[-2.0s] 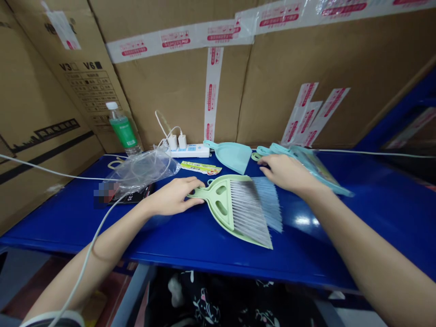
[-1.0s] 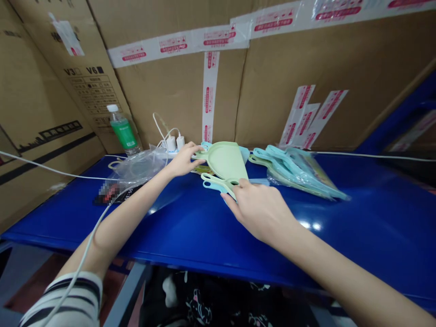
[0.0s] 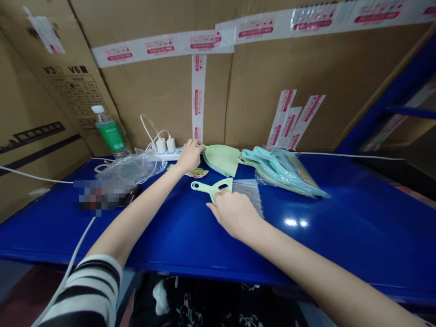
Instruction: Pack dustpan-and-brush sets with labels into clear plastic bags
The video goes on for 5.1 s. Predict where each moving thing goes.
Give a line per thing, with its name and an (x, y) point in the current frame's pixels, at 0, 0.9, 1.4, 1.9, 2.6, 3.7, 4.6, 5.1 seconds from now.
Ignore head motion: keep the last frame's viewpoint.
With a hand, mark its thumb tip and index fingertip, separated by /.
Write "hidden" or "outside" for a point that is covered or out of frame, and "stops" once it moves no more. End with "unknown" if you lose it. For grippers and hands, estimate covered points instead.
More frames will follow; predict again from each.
green brush with grey bristles: (230, 191) (246, 220) (245, 205) (243, 202) (231, 213) stops
light blue brush: (230, 194) (263, 194) (253, 182) (251, 180) hidden hidden hidden hidden
light blue brush: (281, 164) (278, 160) (273, 155) (274, 157) (214, 175) (202, 195) stops
light blue dustpan: hidden hidden hidden hidden (206, 179) (210, 216) stops
clear plastic bag: (293, 169) (291, 160) (286, 158) (286, 157) (226, 179) (212, 203) stops
yellow-green printed label: hidden hidden hidden hidden (220, 172) (205, 193) stops
left hand: (196, 153)/(206, 152) (214, 203)/(231, 204) (212, 197)/(229, 194) (212, 197)/(228, 193) (186, 193)/(194, 169) (180, 203)/(189, 192) stops
right hand: (210, 202)/(217, 203) (267, 173)/(264, 151) (265, 166)/(267, 150) (277, 160)/(270, 158) (217, 193)/(208, 194) (243, 188)/(232, 183) (221, 186)/(232, 191) (218, 188)/(213, 182)

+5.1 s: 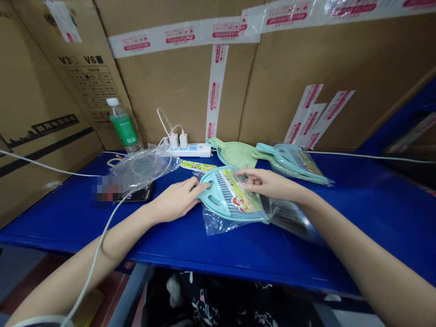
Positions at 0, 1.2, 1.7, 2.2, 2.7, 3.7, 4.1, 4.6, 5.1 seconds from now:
light blue brush: (225, 193) (223, 203) (221, 188) (221, 176) (219, 174) (225, 172) (226, 177) (227, 188) (236, 182)
light blue dustpan: (230, 216) (225, 230) (224, 211) (224, 201) (224, 199) (227, 196) (228, 202) (230, 212) (233, 160)
clear plastic bag: (235, 202) (243, 212) (235, 196) (232, 187) (230, 185) (145, 160) (139, 160) stops
yellow-green printed label: (239, 192) (201, 168) (209, 169) stops
left hand: (199, 197)/(208, 186) (201, 206)/(211, 195) (197, 191)/(204, 183) (194, 185)/(205, 181) (200, 198)/(216, 191) (157, 171)/(149, 176) (146, 172)/(150, 178) (199, 198)/(201, 191) (206, 192)/(208, 181)
right hand: (239, 185)/(231, 179) (207, 164)/(199, 158) (241, 172)/(239, 168) (238, 172)/(238, 152) (241, 168)/(240, 147) (245, 165)/(246, 144) (244, 170)/(243, 148) (247, 168)/(239, 158) (220, 201)/(230, 203)

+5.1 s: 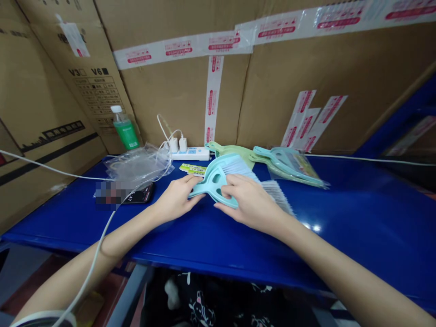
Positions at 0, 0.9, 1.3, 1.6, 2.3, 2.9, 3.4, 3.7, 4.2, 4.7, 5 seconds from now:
light blue brush: (223, 183) (266, 187) (265, 217) stops
light blue dustpan: (221, 163) (243, 157) (243, 158) (230, 154) stops
light blue brush: (284, 163) (284, 163) (284, 163) (287, 159) (254, 159) (230, 190) (228, 192) stops
light blue dustpan: hidden hidden hidden hidden (246, 149) (230, 209) (230, 213) stops
clear plastic bag: (298, 166) (298, 166) (298, 166) (298, 158) (270, 164) (241, 197) (241, 198) (239, 198) (243, 197) stops
yellow-green printed label: (305, 164) (305, 164) (305, 164) (298, 163) (277, 159) (241, 182) (244, 191) (242, 190) (242, 191) (245, 188) (256, 186)
left hand: (202, 193)/(204, 183) (216, 149)/(224, 146) (214, 144)/(223, 146) (217, 149)/(226, 148) (205, 177)/(209, 167) (209, 198)/(211, 185) (199, 196)/(203, 185) (196, 196)/(204, 183) stops
right hand: (215, 202)/(225, 204) (239, 201)/(246, 204) (261, 170)/(263, 173) (280, 167)/(283, 164) (246, 181)/(240, 181) (227, 197)/(235, 201) (265, 185)/(257, 188) (247, 179)/(256, 190) (244, 175)/(248, 181) (239, 189)/(236, 173) (251, 180)/(243, 167)

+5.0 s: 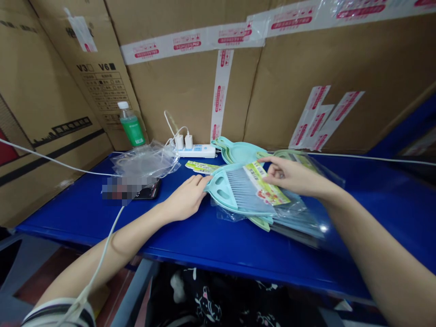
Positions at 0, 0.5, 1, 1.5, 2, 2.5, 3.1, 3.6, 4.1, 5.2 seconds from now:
light blue brush: (234, 189) (235, 192) (238, 199) (237, 199) (237, 190) (231, 179) (232, 173) (249, 151) (238, 167) (236, 178)
light blue dustpan: (237, 212) (238, 214) (239, 226) (239, 225) (239, 217) (234, 203) (235, 199) (247, 173) (240, 190) (239, 154)
clear plastic bag: (253, 196) (257, 196) (252, 204) (252, 204) (250, 198) (243, 186) (243, 180) (169, 113) (142, 156) (138, 161)
yellow-green printed label: (266, 183) (241, 162) (202, 161) (202, 165) (196, 165) stops
left hand: (204, 192)/(215, 181) (201, 195)/(219, 186) (202, 199)/(221, 191) (202, 199)/(221, 192) (200, 194)/(221, 186) (199, 183)/(215, 176) (209, 193)/(229, 191) (157, 153)/(170, 138) (144, 171)/(147, 176) (210, 186)/(206, 175)
right hand: (260, 178)/(252, 165) (248, 156)/(239, 149) (209, 155)/(199, 154) (214, 159)/(200, 160) (237, 153)/(233, 155) (249, 170)/(236, 165) (247, 168)/(238, 155) (266, 154)/(261, 145) (255, 164)/(246, 151) (245, 179)/(240, 183)

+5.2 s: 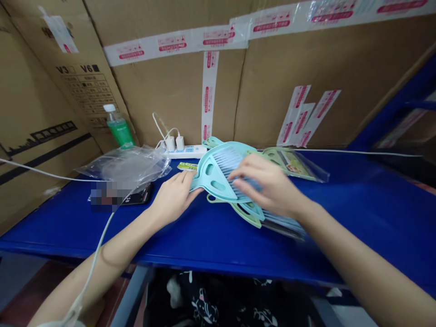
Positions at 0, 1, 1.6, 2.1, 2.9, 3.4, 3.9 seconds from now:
light blue brush: (225, 178) (251, 187) (255, 187) (254, 187) (269, 197) stops
light blue dustpan: (228, 154) (224, 158) (233, 151) (241, 153) stops
left hand: (201, 188)/(197, 176) (198, 161)/(198, 152) (205, 143)/(212, 140) (215, 141)/(223, 142) (213, 168)/(225, 164) (196, 176)/(211, 171) (201, 178)/(215, 174)
right hand: (234, 179)/(229, 183) (242, 190)/(253, 199) (243, 202)/(260, 206) (245, 205)/(252, 200) (294, 162)/(299, 158) unknown

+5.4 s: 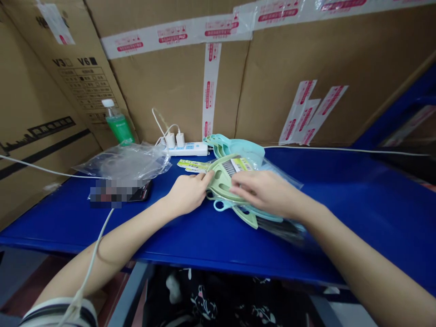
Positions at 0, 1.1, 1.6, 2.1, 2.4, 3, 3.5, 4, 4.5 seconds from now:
bagged green dustpan-and-brush set: (238, 178) (241, 182) (241, 182) (241, 181) (241, 181) (242, 181) (239, 183) (242, 196) (235, 174)
yellow-green printed label: (241, 166) (249, 181) (248, 181) (248, 180) (247, 180) (263, 172) (220, 146) (194, 166) (183, 164)
left hand: (201, 188)/(211, 172) (200, 187)/(212, 172) (200, 188)/(213, 173) (201, 188)/(213, 173) (200, 188)/(213, 173) (200, 186)/(213, 172) (200, 189)/(212, 174) (204, 193)/(217, 179) (193, 176)/(207, 165)
right hand: (231, 188)/(239, 196) (249, 171)/(246, 167) (249, 173)/(256, 175) (251, 172)/(253, 169) (254, 163)/(245, 156) (254, 171)/(247, 150) (224, 144)/(218, 143) (199, 161)/(195, 160) (248, 159)/(244, 155)

